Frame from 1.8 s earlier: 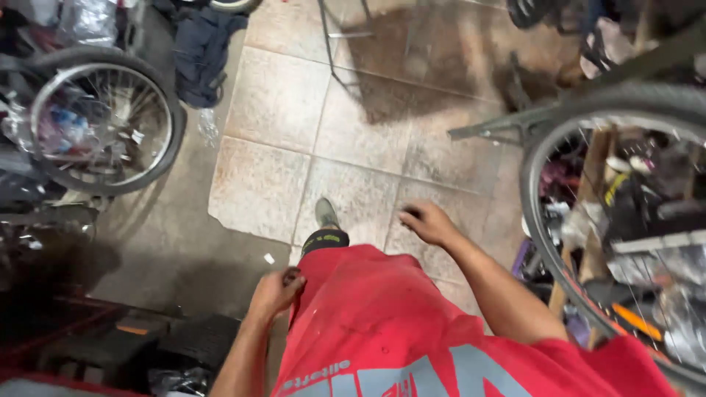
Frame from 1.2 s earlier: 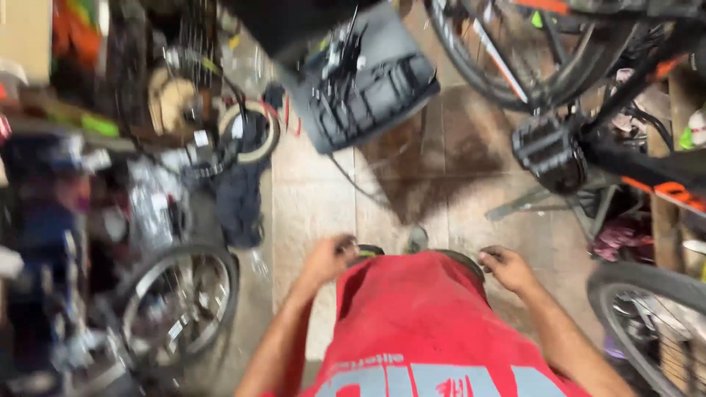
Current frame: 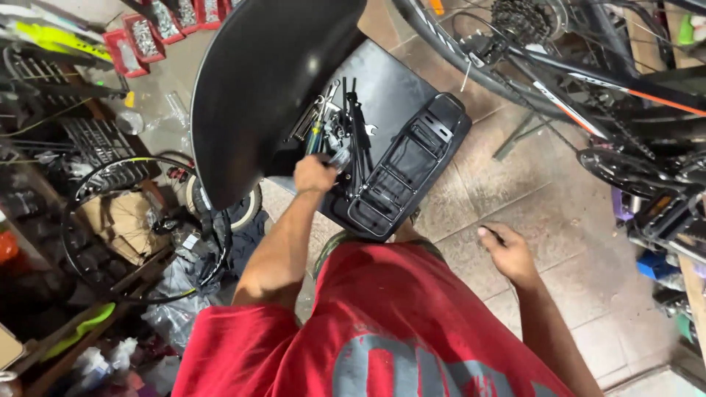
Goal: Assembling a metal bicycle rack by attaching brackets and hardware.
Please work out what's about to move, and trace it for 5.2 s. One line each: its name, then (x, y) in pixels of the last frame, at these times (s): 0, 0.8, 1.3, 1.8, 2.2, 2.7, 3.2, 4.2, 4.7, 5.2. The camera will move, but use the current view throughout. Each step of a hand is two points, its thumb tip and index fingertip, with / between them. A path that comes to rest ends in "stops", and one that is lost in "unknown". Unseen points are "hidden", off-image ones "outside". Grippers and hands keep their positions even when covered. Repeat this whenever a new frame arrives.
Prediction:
black metal bicycle rack: (408, 168) (400, 166) (401, 164) (406, 171) (410, 200) (409, 128) (415, 150) (416, 149) (416, 149) (417, 143)
small clear plastic hardware bag: (338, 152) (315, 189) (320, 188) (320, 189) (315, 171) (317, 166) (316, 190) (388, 223) (322, 170) (315, 177)
left hand: (330, 165)/(329, 161) (325, 196)/(323, 196) (330, 185)/(327, 191) (330, 198)/(320, 185) (318, 181)/(312, 172) (319, 179)/(316, 171) (328, 201)/(320, 176) (385, 217)/(378, 215) (327, 175)/(318, 165) (328, 184)/(325, 173)
right hand: (479, 229)/(481, 227) (406, 184)/(423, 184) (396, 187)/(404, 180) (396, 177)/(410, 174) (418, 193)/(413, 206) (431, 116)/(418, 125) (402, 130)/(396, 137) (422, 226)/(416, 219) (405, 196)/(406, 178) (391, 172)/(399, 158)

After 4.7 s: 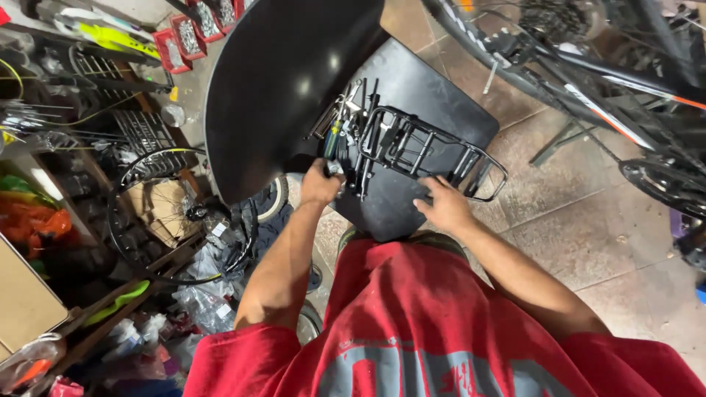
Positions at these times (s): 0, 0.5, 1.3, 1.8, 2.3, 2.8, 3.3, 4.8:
black metal bicycle rack: (432, 152) (435, 146) (430, 132) (430, 130) (428, 137) stops
small clear plastic hardware bag: (334, 170) (328, 181) (332, 174) (341, 169) (380, 188) (400, 227) (397, 225) (371, 161)
left hand: (339, 175)/(332, 164) (339, 184)/(337, 173) (324, 165)/(329, 158) (339, 171)/(341, 162) (377, 195)/(373, 179) (400, 209)/(399, 226) (403, 201)/(400, 220) (369, 164)/(372, 159)
right hand: (416, 201)/(419, 183) (405, 175)/(414, 161) (402, 153)/(404, 141) (432, 192)/(438, 183) (393, 199)/(397, 179) (393, 243)/(405, 238) (400, 234)/(413, 244) (414, 224)/(420, 237)

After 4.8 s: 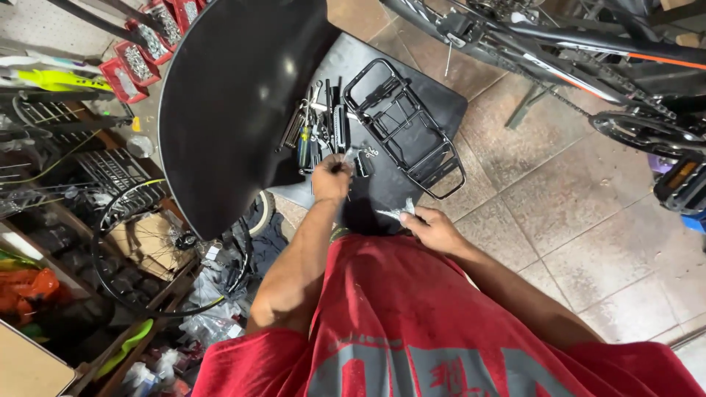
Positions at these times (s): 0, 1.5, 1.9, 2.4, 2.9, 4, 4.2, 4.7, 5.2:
small clear plastic hardware bag: (349, 161) (311, 83) stops
short black slotted bracket: hidden (314, 166) (309, 179) (315, 202) (318, 221) (306, 180) (309, 189) (313, 197) (355, 231)
black strut with white lettering: (341, 127) (341, 127) (339, 138) (334, 135) (334, 135) (359, 168) (358, 164) (351, 156) (353, 161)
left hand: (348, 165)/(350, 159) (325, 179)/(312, 166) (314, 195)/(312, 188) (319, 192)/(326, 193) (327, 204)/(325, 210) (305, 187)/(306, 174) (309, 180)/(311, 169) (309, 182)/(317, 173) (363, 206)/(364, 211)
right hand: (403, 218)/(411, 230) (369, 196)/(369, 189) (332, 174)/(338, 165) (327, 184)/(328, 172) (351, 187)/(355, 179) (353, 168)/(363, 160) (354, 162)/(364, 151) (349, 160)/(349, 160) (367, 201)/(366, 204)

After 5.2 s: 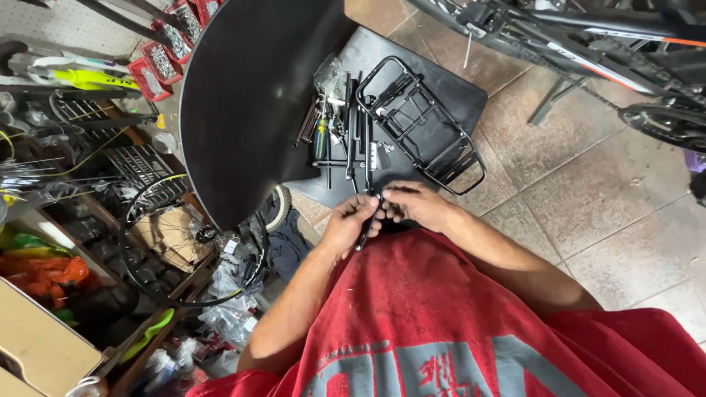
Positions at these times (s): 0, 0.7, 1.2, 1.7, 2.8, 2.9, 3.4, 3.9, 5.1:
black metal bicycle rack: (420, 125) (420, 125) (420, 125) (417, 124) (446, 140) (451, 152) (434, 206) (419, 241) (578, 378)
short black slotted bracket: (370, 224) (333, 179) hidden hidden hidden hidden hidden hidden hidden
long black support strut: (352, 130) (352, 130) (353, 127) (323, 163) (334, 231) (350, 223) (350, 244) (368, 262) (537, 377)
left hand: (378, 200)/(379, 204) (342, 190)/(334, 179) (356, 169)/(345, 157) (317, 182)/(314, 175) (311, 212)/(310, 198) (329, 209)/(330, 197) (378, 244)/(387, 234) (405, 247)/(416, 251) outside
right hand: (383, 194)/(381, 197) (416, 198)/(417, 196) (429, 193)/(430, 192) (457, 149)/(468, 139) (493, 181)/(494, 173) (508, 204)/(511, 189) (473, 270)/(479, 248) (440, 337)/(450, 309) outside/(612, 383)

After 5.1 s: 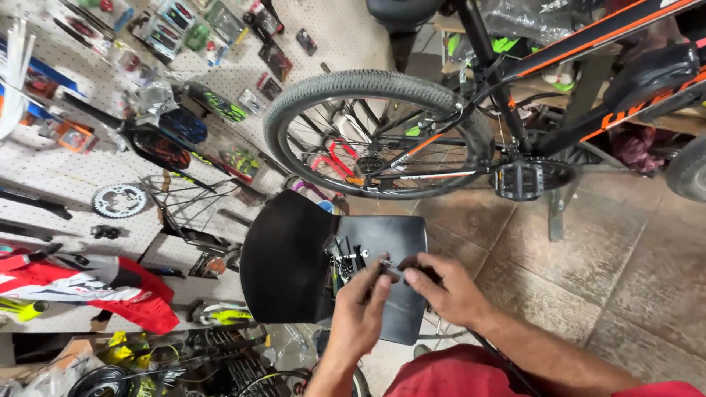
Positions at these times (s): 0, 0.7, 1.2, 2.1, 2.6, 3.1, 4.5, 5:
black metal bicycle rack: (477, 334) (476, 328) (482, 331) (481, 352) (466, 351) (460, 354) (487, 339) (473, 317)
long black support strut: (373, 292) (407, 314) (408, 313) (391, 313) (373, 316) (371, 312) (371, 307) (396, 312)
left hand: (388, 280)/(395, 270) (428, 284)/(423, 259) (430, 281)/(425, 256) (408, 278)/(406, 257) (392, 284)/(390, 264) (390, 280)/(389, 260) (378, 269)/(384, 275) (421, 289)/(419, 293)
right hand: (408, 274)/(400, 274) (431, 264)/(427, 254) (436, 263)/(430, 247) (422, 252)/(414, 251) (406, 260)/(399, 265) (405, 253)/(398, 263) (446, 262)/(453, 266) (423, 230)/(421, 252)

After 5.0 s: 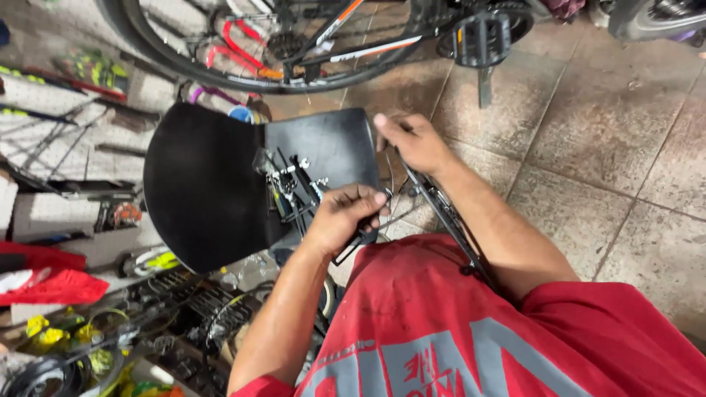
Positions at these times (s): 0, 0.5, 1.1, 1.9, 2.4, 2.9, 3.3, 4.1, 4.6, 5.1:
black metal bicycle rack: (441, 210) (438, 217) (425, 216) (415, 207) (379, 195) (465, 183) (458, 163) (391, 172) (337, 168) (351, 164)
long black support strut: (362, 228) (371, 228) (361, 246) (336, 239) (331, 245) (344, 243) (361, 250) (335, 261) (309, 263) (325, 250)
left hand: (386, 196)/(384, 201) (393, 199)/(392, 204) (389, 199)/(384, 201) (357, 195)/(355, 193) (337, 188)/(339, 189) (372, 200)/(374, 188) (393, 192)/(397, 189) (347, 215)/(349, 217) (312, 216)/(317, 216) (321, 211)/(326, 213)
right hand: (376, 123)/(377, 150) (354, 123)/(363, 152) (338, 130)/(355, 150) (416, 172)/(420, 175) (414, 225)/(425, 217) (452, 154)/(469, 131) (444, 113)/(456, 93) (398, 205)/(392, 203) (332, 206)/(335, 202) (338, 216)/(342, 214)

